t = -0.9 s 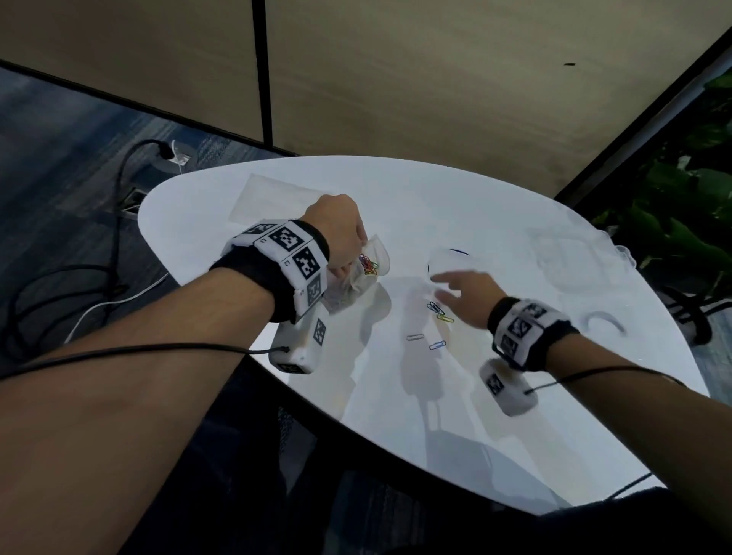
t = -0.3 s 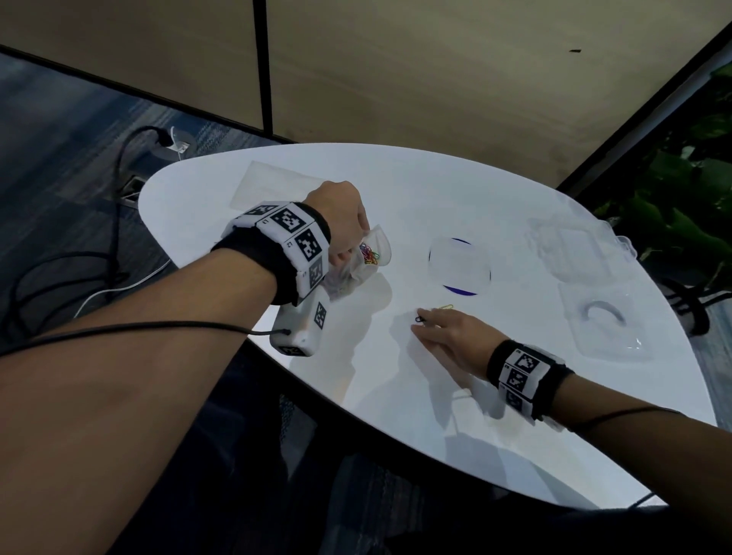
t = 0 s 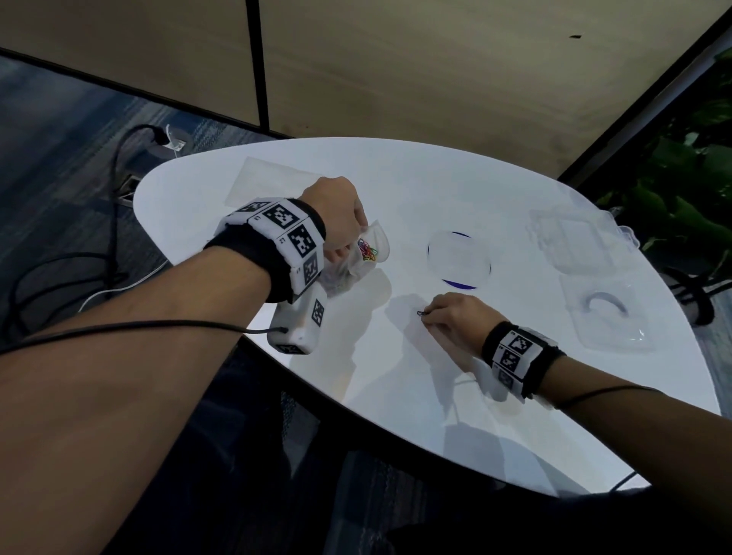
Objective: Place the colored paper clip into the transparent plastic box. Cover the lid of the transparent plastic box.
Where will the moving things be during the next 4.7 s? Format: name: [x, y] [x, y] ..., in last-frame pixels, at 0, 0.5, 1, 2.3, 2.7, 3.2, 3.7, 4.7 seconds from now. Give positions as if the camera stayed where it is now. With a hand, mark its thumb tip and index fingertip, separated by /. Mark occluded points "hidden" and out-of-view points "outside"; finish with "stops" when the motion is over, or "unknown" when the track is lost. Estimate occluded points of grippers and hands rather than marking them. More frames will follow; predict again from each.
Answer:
colored paper clips: [424, 311] [442, 294] [374, 253] hidden hidden hidden hidden hidden
clear bag of colored paper clips: [356, 259] [365, 260] [358, 269] [371, 282] [381, 285] [377, 284] [373, 273] [434, 250]
empty clear plastic bag: [269, 184] [269, 184] [269, 184] [269, 184] [269, 184] [269, 184] [269, 184] [485, 175]
transparent plastic box: [576, 241] [576, 241] [576, 241] [576, 241] [576, 241] [576, 241] [576, 241] [511, 264]
left hand: [350, 223]/[366, 231] [358, 224]/[375, 233] [364, 227]/[378, 237] [381, 226]/[396, 235] [382, 248]/[380, 256] [363, 226]/[368, 246] [353, 215]/[357, 208] [449, 176]/[484, 153]
right hand: [433, 328]/[429, 332] [447, 298]/[444, 293] [382, 256]/[378, 250] [389, 277]/[396, 271] [388, 237]/[399, 235] [384, 235]/[386, 239] [457, 248]/[459, 234] [484, 293]/[474, 290]

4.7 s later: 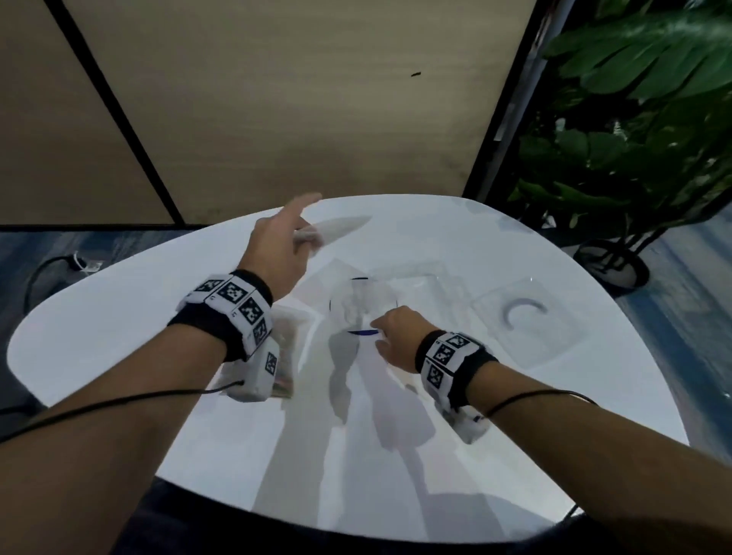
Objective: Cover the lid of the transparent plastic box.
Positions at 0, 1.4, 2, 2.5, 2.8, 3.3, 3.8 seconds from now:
empty clear plastic bag: [332, 231] [399, 313] hidden hidden hidden hidden hidden
transparent plastic box: [406, 298] [389, 321] stops
transparent box lid with curved handle: [528, 320] [504, 255] [386, 308] [400, 310] [404, 314] [402, 314] [403, 305]
left hand: [294, 243]/[318, 213] [377, 314]/[384, 286] [340, 294]/[339, 309] [366, 297]/[351, 310] [368, 316]/[354, 313] [364, 312]/[358, 309] [366, 306]/[348, 303]
right hand: [383, 336]/[378, 334] [537, 246]/[536, 251] [418, 295]/[417, 300] [440, 306]/[446, 297] [434, 312]/[441, 307] [433, 312]/[445, 309] [442, 307]/[458, 308]

